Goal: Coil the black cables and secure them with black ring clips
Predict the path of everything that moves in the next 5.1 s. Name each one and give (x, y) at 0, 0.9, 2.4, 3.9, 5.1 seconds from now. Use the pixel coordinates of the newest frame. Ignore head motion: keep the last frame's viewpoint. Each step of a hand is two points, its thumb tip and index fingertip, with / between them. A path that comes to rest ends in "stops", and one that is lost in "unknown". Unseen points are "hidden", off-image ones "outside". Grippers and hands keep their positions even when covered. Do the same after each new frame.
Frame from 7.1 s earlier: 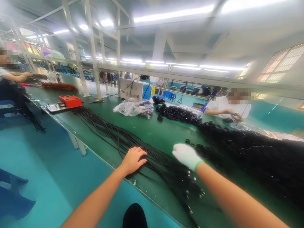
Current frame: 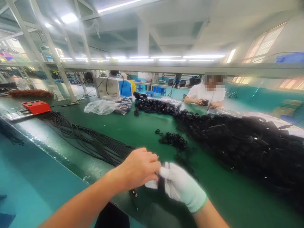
black cable: (161, 181) (159, 195) (164, 203) (160, 180) (200, 158)
left hand: (158, 176)/(153, 172) (155, 175)/(155, 174) (157, 188)/(168, 190) (154, 174)/(154, 173) (173, 162)/(175, 164)
right hand: (158, 170)/(151, 167) (159, 186)/(152, 193) (165, 190)/(153, 206) (151, 190)/(150, 189) (196, 152)/(192, 149)

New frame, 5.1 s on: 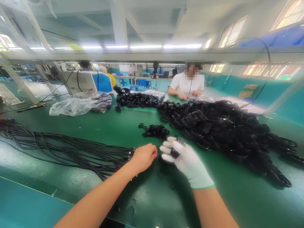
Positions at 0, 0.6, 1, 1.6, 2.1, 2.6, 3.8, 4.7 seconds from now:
black cable: (177, 146) (170, 150) (160, 156) (159, 157) (148, 168) (155, 166) (149, 160) (144, 169)
black ring clip: hidden (151, 152) (149, 158) (142, 171) (150, 181) (146, 169) (147, 162) hidden
left hand: (155, 155)/(157, 156) (149, 152)/(148, 155) (150, 157)/(147, 163) (136, 176)/(140, 176) (148, 188)/(146, 169) (142, 168)/(144, 171) (142, 152)/(146, 148) (135, 162)/(147, 157)
right hand: (173, 142)/(171, 139) (162, 147)/(164, 142) (155, 153)/(152, 150) (150, 167)/(150, 152) (142, 174)/(146, 149) (153, 182)/(145, 161) (149, 155)/(143, 154) (141, 178)/(135, 162)

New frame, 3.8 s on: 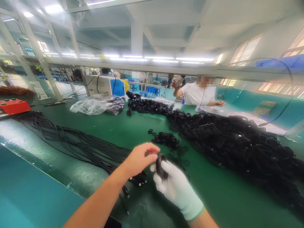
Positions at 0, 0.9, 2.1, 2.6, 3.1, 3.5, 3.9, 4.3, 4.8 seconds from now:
black cable: (161, 167) (157, 175) hidden hidden hidden hidden hidden hidden hidden
black cable: hidden hidden hidden hidden (85, 152) (118, 139) (128, 148) (155, 172) (160, 169)
left hand: (156, 157)/(160, 154) (148, 166)/(159, 163) (144, 173)/(146, 172) (86, 168)/(89, 164) (78, 149)/(81, 151) (91, 118)/(96, 121) (145, 175)/(147, 178) (155, 165)/(155, 170) (145, 179)/(147, 183)
right hand: (163, 161)/(156, 159) (157, 182)/(149, 166) unknown

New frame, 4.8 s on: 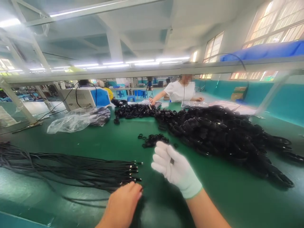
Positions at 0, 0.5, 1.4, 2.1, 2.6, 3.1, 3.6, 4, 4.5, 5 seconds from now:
black cable: (150, 176) (143, 200) (146, 206) (142, 206) (146, 184) (141, 196) (145, 181) (137, 210) (140, 204) (134, 212)
left hand: (137, 191)/(140, 194) (140, 174)/(138, 174) (139, 177)/(140, 181) (139, 184)/(136, 184) (136, 193)/(136, 198) (129, 188)/(133, 195) (135, 196)/(134, 205) (135, 190)/(134, 192) (134, 185)/(138, 187) (134, 204)/(135, 204)
right hand: (168, 146)/(165, 151) (143, 188)/(128, 194) (144, 196)/(135, 198) (137, 199)/(129, 202) (142, 172)/(137, 169) (139, 182)/(135, 179) (141, 171)/(138, 165) (132, 202)/(125, 204) (137, 200)/(128, 204) outside

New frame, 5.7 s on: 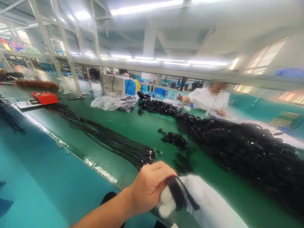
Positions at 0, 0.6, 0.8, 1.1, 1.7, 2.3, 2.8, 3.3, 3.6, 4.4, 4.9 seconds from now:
black cable: (177, 192) (171, 171) (170, 171) (167, 171) (170, 167) (172, 168) (201, 155) (183, 157) (186, 159) (180, 164) (169, 167)
black ring clip: hidden hidden hidden hidden hidden hidden (178, 159) (175, 158) (174, 160) (168, 164) (171, 177)
left hand: (167, 177)/(177, 181) (162, 163)/(172, 159) (164, 161)/(169, 155) (162, 165)/(166, 161) (157, 163)/(157, 163) (163, 159)/(166, 158) (174, 161)/(177, 163) (177, 157)/(174, 158) (173, 158)/(169, 161) (165, 170)/(170, 160) (168, 181)/(169, 166)
right hand: (193, 181)/(172, 189) (167, 178)/(156, 163) (170, 171)/(159, 167) (164, 173)/(157, 170) (167, 164)/(161, 163) (169, 167)/(165, 164) (198, 148)/(193, 148) (176, 154)/(176, 151) (186, 159)/(178, 155) (177, 164)/(169, 159) (160, 175)/(160, 154)

